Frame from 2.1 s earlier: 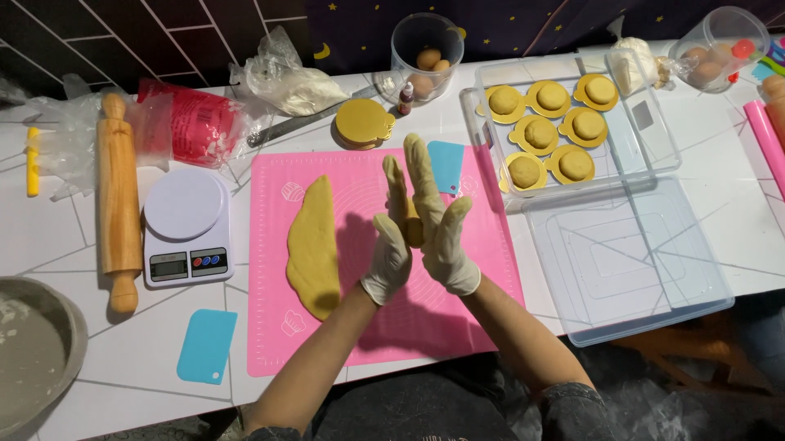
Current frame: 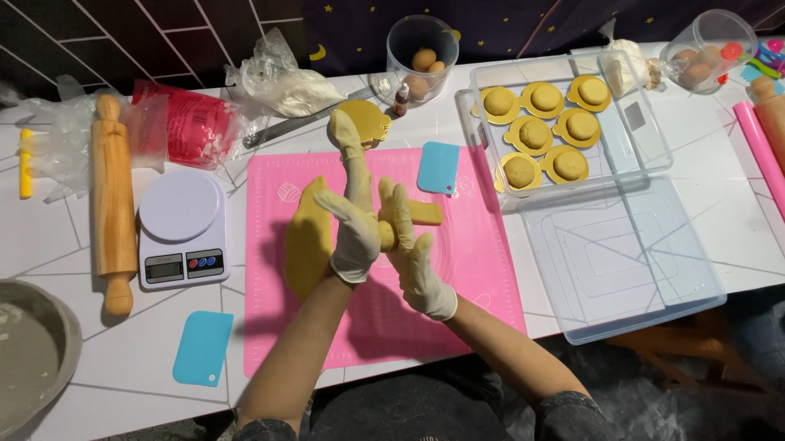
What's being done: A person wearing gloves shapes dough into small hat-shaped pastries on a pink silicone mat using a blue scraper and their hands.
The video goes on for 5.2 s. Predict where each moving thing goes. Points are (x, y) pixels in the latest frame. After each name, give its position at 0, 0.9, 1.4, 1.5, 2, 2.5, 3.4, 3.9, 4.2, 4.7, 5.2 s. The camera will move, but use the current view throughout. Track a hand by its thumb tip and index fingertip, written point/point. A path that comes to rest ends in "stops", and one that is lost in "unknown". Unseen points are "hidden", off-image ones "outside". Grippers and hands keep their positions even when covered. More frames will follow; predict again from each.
yellow dough ball: (385, 235) (391, 229) (390, 237) (384, 236) (397, 235) (369, 225) (393, 189) (387, 198) (393, 201) (395, 196) (382, 200)
left hand: (318, 177)/(342, 119) (332, 210)/(344, 134) (336, 223)/(352, 137) (329, 192)/(346, 125) (350, 228)/(363, 151) (339, 171)/(342, 147) (395, 214)/(381, 182) (395, 207)/(381, 190) (389, 211)/(380, 184) (397, 216)/(386, 204) (384, 211)/(370, 189)
right hand: (437, 237)/(398, 186) (444, 223)/(395, 161) (416, 216)/(384, 176) (427, 234)/(388, 183) (418, 193)/(383, 163) (370, 202)/(355, 209) (384, 200)/(395, 178) (354, 218)/(364, 196) (378, 216)/(384, 203) (378, 210)/(389, 182) (376, 217)/(388, 177)

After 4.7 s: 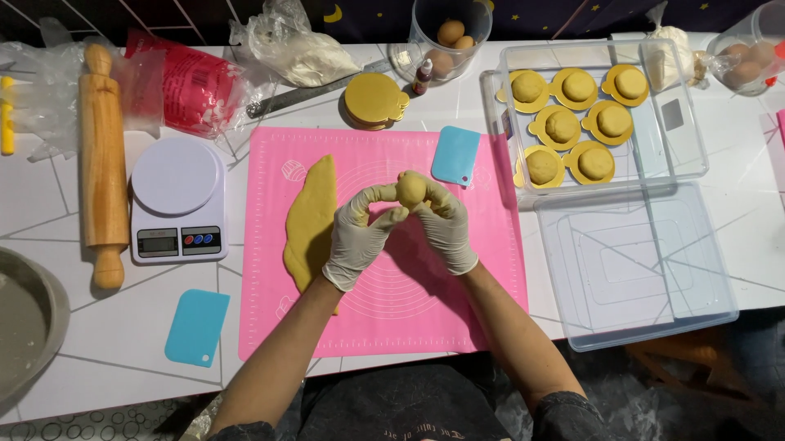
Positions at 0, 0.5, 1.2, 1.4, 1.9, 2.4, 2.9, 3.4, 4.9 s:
yellow dough ball: (411, 189) (395, 190) (408, 185) (403, 188) (404, 195) (402, 195) (430, 212) (394, 215) (412, 230)
left hand: (411, 211)/(401, 197) (397, 203)/(384, 178) (399, 204)/(397, 174) (403, 202)/(396, 174) (406, 207)/(398, 186) (401, 202)/(399, 177) (429, 217)/(429, 195) (362, 159)/(372, 124) (393, 163)/(394, 129)
right hand: (391, 202)/(405, 173) (387, 208)/(405, 166) (408, 193)/(416, 169) (408, 194)/(415, 169) (387, 214)/(401, 180) (389, 207)/(397, 170) (449, 163)/(420, 130) (462, 174)/(424, 131) (434, 222)/(412, 160)

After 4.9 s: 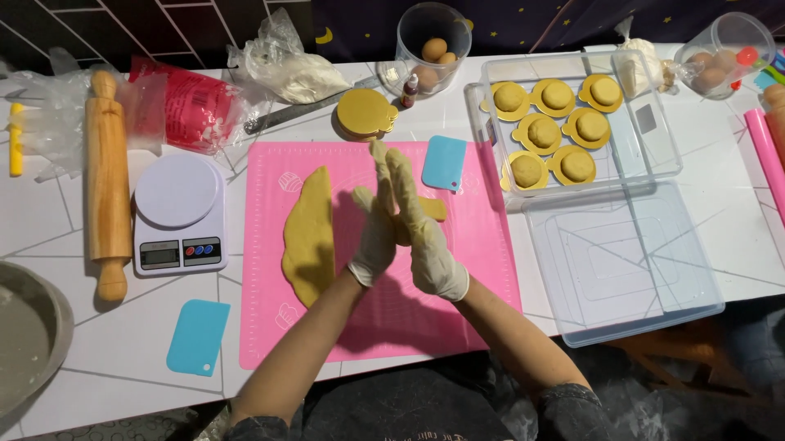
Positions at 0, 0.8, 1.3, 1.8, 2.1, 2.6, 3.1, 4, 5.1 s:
yellow dough ball: (401, 229) (423, 237) (400, 232) (409, 241) (412, 235) (396, 234) (413, 239) (390, 232) (418, 228)
left hand: (382, 168)/(381, 136) (392, 208)/(403, 152) (353, 174)/(363, 122) (367, 233)/(384, 151) (370, 214)/(388, 148) (346, 189)/(360, 129) (368, 220)/(383, 143) (352, 172)/(367, 119) (394, 255)/(391, 213)
right hand: (420, 218)/(398, 163) (478, 180)/(438, 124) (443, 228)/(406, 175) (440, 188)/(395, 167) (464, 220)/(419, 151) (441, 210)/(408, 171) (441, 195)/(406, 152) (436, 225)/(397, 183) (451, 185)/(417, 137)

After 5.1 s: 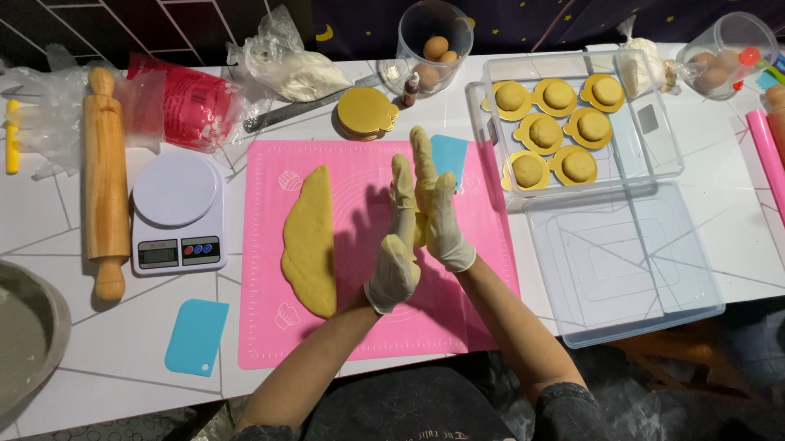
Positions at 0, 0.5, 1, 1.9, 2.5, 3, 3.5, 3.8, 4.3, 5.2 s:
yellow dough ball: (420, 229) (420, 231) (399, 232) (421, 234) (398, 234) (408, 241) (427, 240) (398, 233) (422, 199) (459, 178)
left hand: (395, 255)/(392, 214) (388, 208)/(398, 157) (333, 183)/(358, 113) (378, 221)/(391, 151) (328, 166)/(358, 110) (370, 223)/(378, 136) (372, 270)/(401, 168) (342, 228)/(331, 135) (359, 141)/(353, 126) (370, 122)/(336, 100)
right hand: (454, 187)/(419, 137) (478, 192)/(430, 128) (445, 227)/(406, 168) (481, 216)/(430, 140) (457, 250)/(409, 167) (445, 217)/(399, 172) (490, 194)/(426, 123) (420, 192)/(391, 172) (429, 180)/(401, 175) (481, 165)/(436, 170)

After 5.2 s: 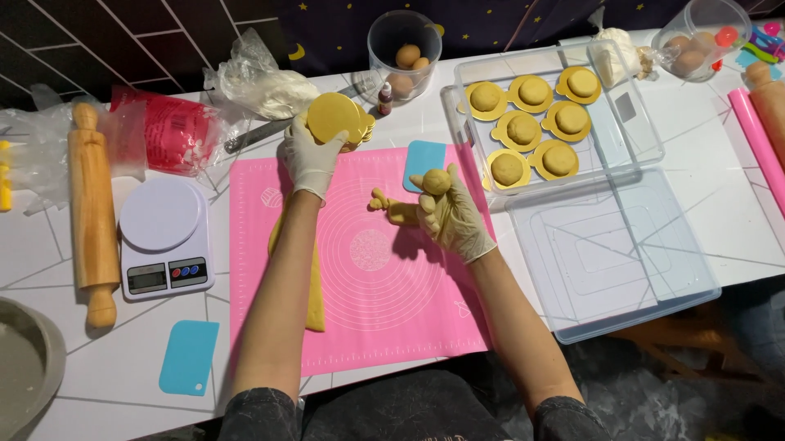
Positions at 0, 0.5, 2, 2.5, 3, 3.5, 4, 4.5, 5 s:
yellow dough ball: (435, 183) (419, 186) (375, 209) (381, 216) (390, 216) (384, 212) (380, 219) (379, 214) (376, 221)
round gold pastry board: (334, 118) (360, 178) (351, 200) (363, 207) (376, 207) (365, 203) (364, 209) (360, 205) (359, 213)
left hand: (346, 134)/(311, 116) (345, 168)/(346, 161) (374, 201)/(365, 190) (380, 207)/(371, 195) (400, 221)/(382, 199) (388, 212)/(368, 199) (371, 204)/(372, 199) (378, 205)/(367, 206) (370, 203)/(366, 215)
right hand: (457, 168)/(413, 176) (426, 179)/(414, 169) (394, 212)/(402, 170) (382, 205)/(387, 199) (393, 201)/(397, 202) (378, 216)/(391, 188) (392, 204)/(393, 196) (382, 209)/(393, 185) (372, 206)/(376, 186)

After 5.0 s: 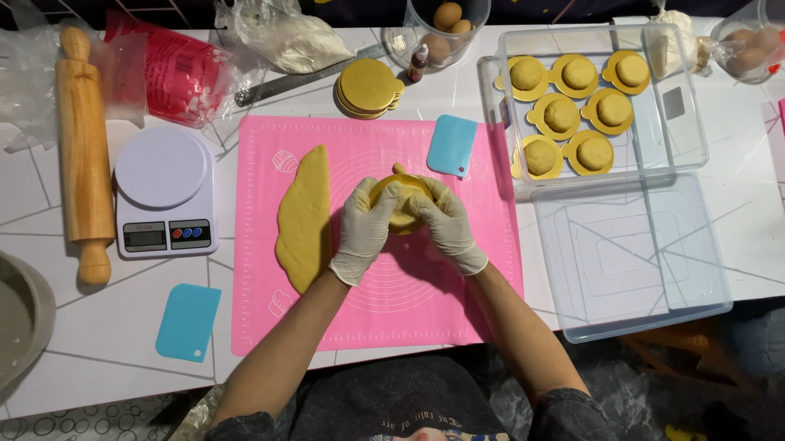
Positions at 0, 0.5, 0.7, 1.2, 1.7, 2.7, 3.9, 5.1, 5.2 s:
yellow dough ball: (402, 205) (412, 190) (405, 200) (407, 196) (405, 201) (403, 197) (412, 205) (406, 200) (404, 198)
round gold pastry board: (401, 203) (411, 189) (404, 198) (406, 195) (404, 199) (401, 194) (411, 203) (406, 197) (403, 196)
left hand: (397, 183)/(390, 196) (422, 197)/(399, 183) (411, 191)/(394, 186) (405, 185)/(400, 189) (399, 185)/(392, 194) (398, 184)/(391, 184) (419, 202)/(399, 195) (405, 192)/(388, 196) (406, 191)/(389, 195)
right hand: (401, 189)/(406, 166) (431, 177)/(435, 160) (400, 189)/(411, 167) (426, 178)/(423, 165) (414, 190)/(419, 189) (407, 190)/(410, 168) (412, 181)/(415, 166) (400, 192)/(409, 163) (399, 193)/(409, 164)

